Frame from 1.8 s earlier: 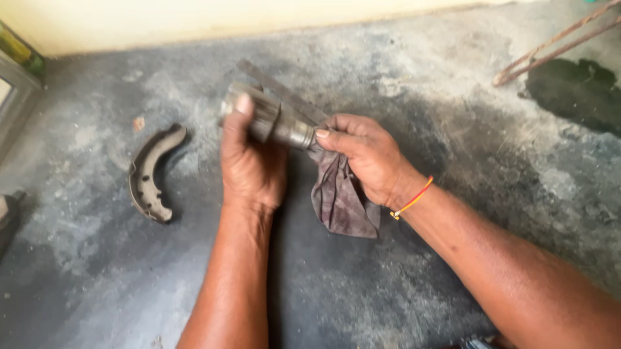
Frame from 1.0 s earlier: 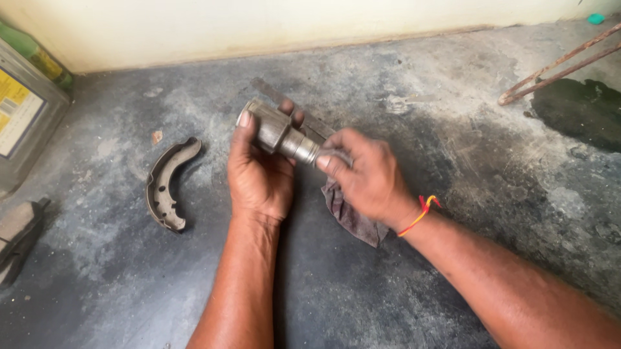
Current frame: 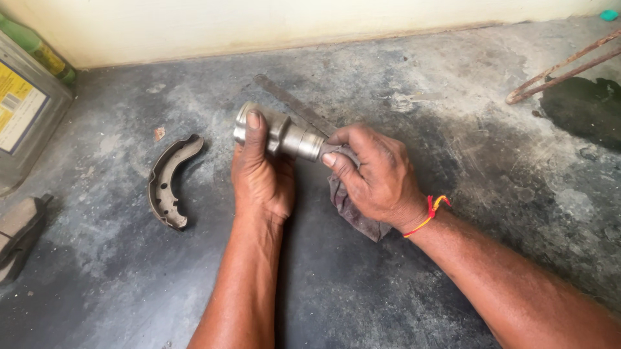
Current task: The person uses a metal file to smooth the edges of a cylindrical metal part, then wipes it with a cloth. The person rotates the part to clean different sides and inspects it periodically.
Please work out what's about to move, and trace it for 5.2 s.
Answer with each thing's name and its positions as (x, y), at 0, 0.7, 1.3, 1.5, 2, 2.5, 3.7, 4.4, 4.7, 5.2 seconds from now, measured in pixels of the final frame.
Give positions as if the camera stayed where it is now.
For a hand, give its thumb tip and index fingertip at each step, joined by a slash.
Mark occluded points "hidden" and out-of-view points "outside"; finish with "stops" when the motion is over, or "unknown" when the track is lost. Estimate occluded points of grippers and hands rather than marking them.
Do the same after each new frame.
cylindrical metal part: (278, 134) (278, 141) (270, 147) (270, 148) (257, 148) (265, 149) (268, 147) (279, 148) (274, 146) (285, 141)
dirty grey-purple cloth: (349, 202) (348, 203) (340, 210) (345, 216) (345, 200) (321, 185) (338, 215) stops
left hand: (252, 118)/(260, 109) (260, 119)/(268, 116) (225, 119)/(258, 120) (217, 114)/(260, 120) (197, 128)/(247, 125) (211, 123)/(251, 121) (214, 125)/(259, 123) (240, 117)/(273, 126) (220, 128)/(260, 121) (245, 108)/(285, 121)
right hand: (328, 154)/(335, 142) (328, 155)/(333, 148) (310, 179)/(321, 164) (315, 184)/(321, 192) (332, 173)/(323, 151) (307, 193)/(298, 177) (326, 163)/(312, 139) (322, 167)/(324, 167) (320, 164)/(324, 151) (325, 159)/(325, 149)

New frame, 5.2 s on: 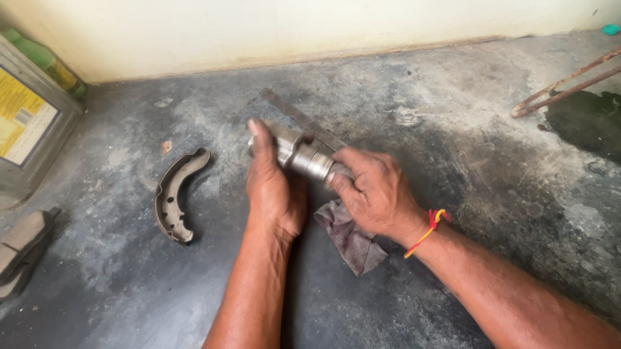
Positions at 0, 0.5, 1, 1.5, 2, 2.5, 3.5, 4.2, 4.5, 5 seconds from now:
cylindrical metal part: (291, 153) (308, 141) (295, 146) (303, 136) (301, 137) (296, 146) (300, 144) (299, 147) (305, 140) (305, 140)
left hand: (253, 121)/(291, 132) (291, 130)/(299, 125) (273, 131)/(302, 133) (282, 126)/(301, 124) (280, 123)/(299, 124) (278, 128)/(288, 124) (285, 131)/(299, 127) (286, 130)/(289, 125) (294, 134)/(291, 120) (300, 133)/(297, 120)
right hand: (331, 171)/(332, 161) (342, 166)/(339, 172) (327, 170)/(318, 174) (334, 164)/(327, 165) (343, 159)/(344, 158) (342, 164)/(346, 151) (345, 162)/(347, 154) (345, 166)/(342, 158) (347, 159)/(345, 155) (345, 164)/(341, 162)

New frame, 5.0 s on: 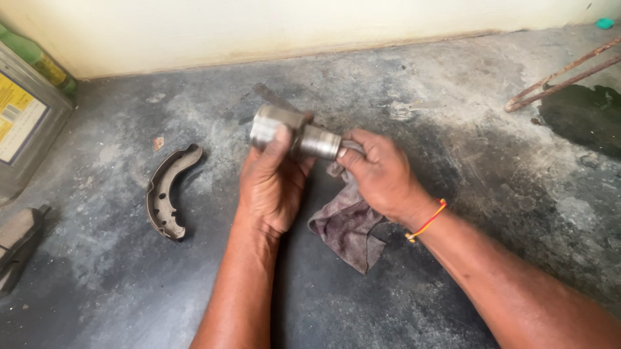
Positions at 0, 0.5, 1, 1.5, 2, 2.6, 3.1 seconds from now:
cylindrical metal part: (295, 136) (295, 133) (299, 132) (312, 136) (316, 147) (297, 154) (306, 145)
dirty grey-purple cloth: (347, 217) (348, 218) (350, 218) (357, 215) (366, 212) (354, 219) (360, 217)
left hand: (289, 129)/(287, 116) (280, 134)/(291, 114) (286, 134)/(291, 113) (307, 145)/(289, 109) (308, 149)/(287, 112) (261, 126)/(259, 115) (302, 135)/(272, 113)
right hand: (337, 159)/(332, 158) (333, 161)/(325, 162) (335, 152)/(325, 157) (355, 149)/(342, 145) (361, 148)/(348, 150) (337, 168)/(332, 169) (349, 156)/(340, 156)

